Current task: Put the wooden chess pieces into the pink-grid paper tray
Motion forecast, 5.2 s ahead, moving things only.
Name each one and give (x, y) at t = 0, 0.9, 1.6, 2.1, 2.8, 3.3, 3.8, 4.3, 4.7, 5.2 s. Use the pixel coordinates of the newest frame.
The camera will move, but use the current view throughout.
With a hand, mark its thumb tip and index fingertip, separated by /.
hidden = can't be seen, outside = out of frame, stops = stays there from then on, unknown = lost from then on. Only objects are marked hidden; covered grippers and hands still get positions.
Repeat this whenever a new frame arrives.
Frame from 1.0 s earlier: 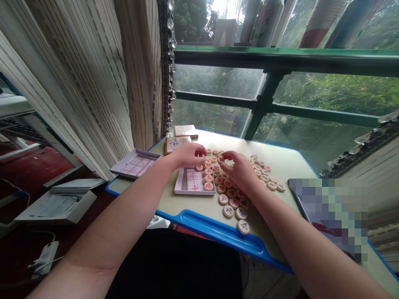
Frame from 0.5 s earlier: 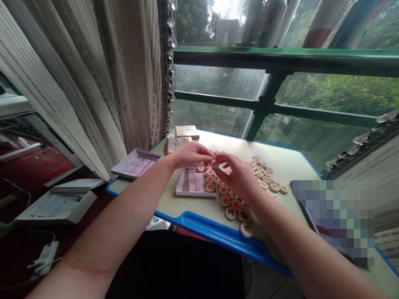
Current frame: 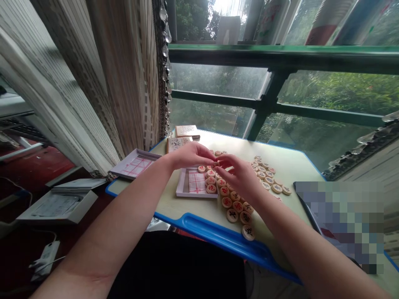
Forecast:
round wooden chess piece with red character: (216, 164) (219, 158) (203, 162) (202, 167) stops
round wooden chess piece with red character: hidden hidden hidden hidden hidden hidden hidden (228, 171) (225, 166) (219, 164)
left hand: (215, 164)/(217, 162) (215, 159)/(217, 157) (200, 164)/(202, 164) (200, 170)/(204, 164) (204, 171)/(203, 166) (194, 169)/(205, 162) (195, 168)/(204, 163) (194, 168)/(204, 162) (198, 169)/(205, 162) (215, 169)/(213, 167)
right hand: (214, 167)/(214, 160) (216, 162)/(222, 164) (227, 156)/(232, 160) (231, 172)/(226, 172) (229, 170)/(225, 171) (229, 171)/(225, 171) (228, 171)/(225, 172) (227, 170)/(226, 169) (224, 168)/(223, 165) (220, 164)/(221, 161)

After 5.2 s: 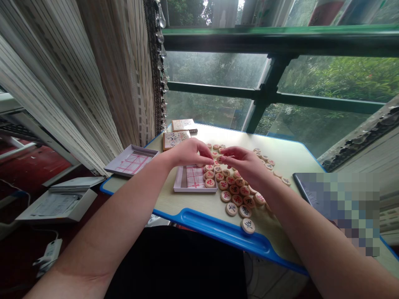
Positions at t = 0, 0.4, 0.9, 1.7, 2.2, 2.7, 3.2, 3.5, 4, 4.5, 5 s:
round wooden chess piece with red character: (218, 158) (217, 158) (207, 165) (199, 174) (199, 171) stops
left hand: (214, 163)/(212, 161) (215, 162)/(214, 161) (203, 165)/(203, 164) (198, 171)/(194, 168) (198, 176)/(192, 168) (200, 175)/(193, 173) (200, 175)/(193, 174) (201, 176)/(193, 173) (201, 174)/(191, 171) (205, 166)/(192, 165) (203, 144)/(193, 152)
right hand: (218, 157)/(219, 154) (218, 158)/(218, 155) (230, 148)/(229, 150) (229, 149)/(229, 152) (228, 150)/(228, 153) (227, 151)/(226, 154) (227, 151)/(226, 154) (227, 151)/(226, 154) (227, 151)/(226, 155) (233, 160)/(235, 158) (231, 159)/(233, 158)

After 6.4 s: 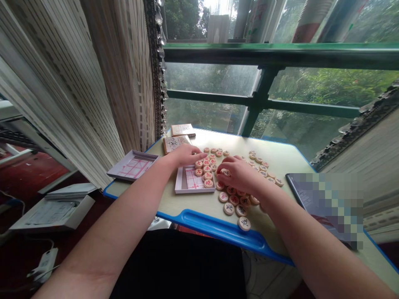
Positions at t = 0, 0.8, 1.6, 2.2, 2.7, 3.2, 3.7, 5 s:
round wooden chess piece with red character: hidden hidden (228, 177) (225, 172) (220, 165) (215, 165) (195, 167) (193, 184)
left hand: (207, 155)/(200, 159) (203, 154)/(200, 155) (202, 156)/(200, 157) (204, 153)/(201, 154) (211, 152)/(208, 152) (216, 164)/(213, 165) (195, 168)/(192, 169) (191, 183)/(189, 181)
right hand: (218, 175)/(217, 173) (218, 173)/(220, 171) (228, 183)/(224, 181) (223, 176)/(222, 175) (219, 168)/(217, 158) (214, 169)/(217, 165) (214, 166)/(217, 164) (217, 169)/(222, 176)

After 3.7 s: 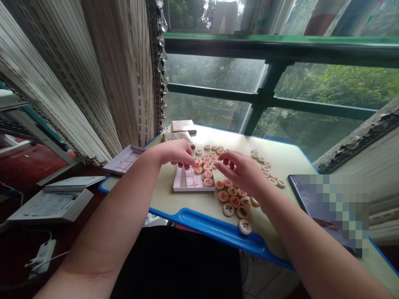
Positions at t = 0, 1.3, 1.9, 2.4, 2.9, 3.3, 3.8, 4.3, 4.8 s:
round wooden chess piece with red character: (194, 164) (193, 182) (195, 180) (199, 177) stops
round wooden chess piece with red character: hidden hidden hidden hidden hidden hidden hidden (228, 183) (229, 175)
round wooden chess piece with black character: (244, 227) (244, 227) (244, 227) (244, 227) (244, 227) (244, 227) (244, 227) (244, 230) (245, 235)
left hand: (194, 166)/(190, 167) (189, 180)/(188, 179) (192, 187)/(187, 176) (195, 185)/(188, 177) (196, 182)/(188, 176) (196, 182)/(189, 177) (196, 182)/(189, 177) (195, 181)/(189, 176) (191, 175)/(189, 176)
right hand: (214, 165)/(217, 162) (217, 167)/(222, 175) (218, 167)/(223, 175) (218, 168)/(225, 176) (218, 168)/(225, 175) (230, 173)/(230, 174) (226, 181)/(225, 175) (225, 185)/(230, 184) (226, 177)/(227, 175)

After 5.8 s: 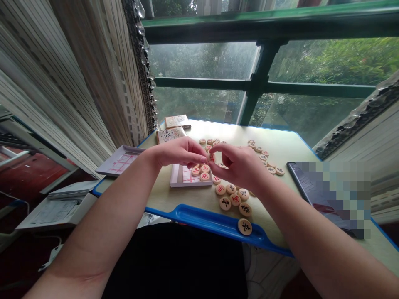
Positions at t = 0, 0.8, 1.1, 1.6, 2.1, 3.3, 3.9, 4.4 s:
round wooden chess piece with red character: (209, 157) (198, 150) (198, 148) (199, 148) (200, 153) (187, 163) stops
round wooden chess piece with red character: hidden hidden hidden (230, 159) (229, 155) (228, 153) (227, 154) (221, 154)
left hand: (208, 163)/(207, 166) (201, 155)/(199, 154) (200, 153)/(198, 152) (199, 153)/(198, 149) (201, 155)/(200, 156) (195, 167)/(190, 167) stops
right hand: (211, 162)/(209, 157) (227, 149)/(222, 148) (228, 153)/(219, 149) (230, 159)/(230, 160) (229, 157)/(227, 154) (226, 153)/(226, 153) (226, 154)/(225, 153) (220, 157)/(218, 155)

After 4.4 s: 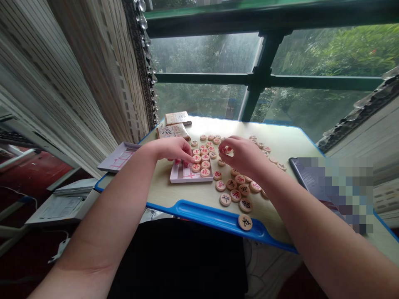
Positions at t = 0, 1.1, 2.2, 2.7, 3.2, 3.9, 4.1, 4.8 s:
round wooden chess piece with red character: (221, 150) (204, 159) (197, 167) stops
right hand: (221, 153)/(219, 151) (204, 163)/(201, 162) (199, 165)/(199, 169) (214, 154)/(211, 157) (219, 152)/(218, 156) (240, 155)/(242, 157) (242, 157)/(243, 157) (240, 172)/(242, 171)

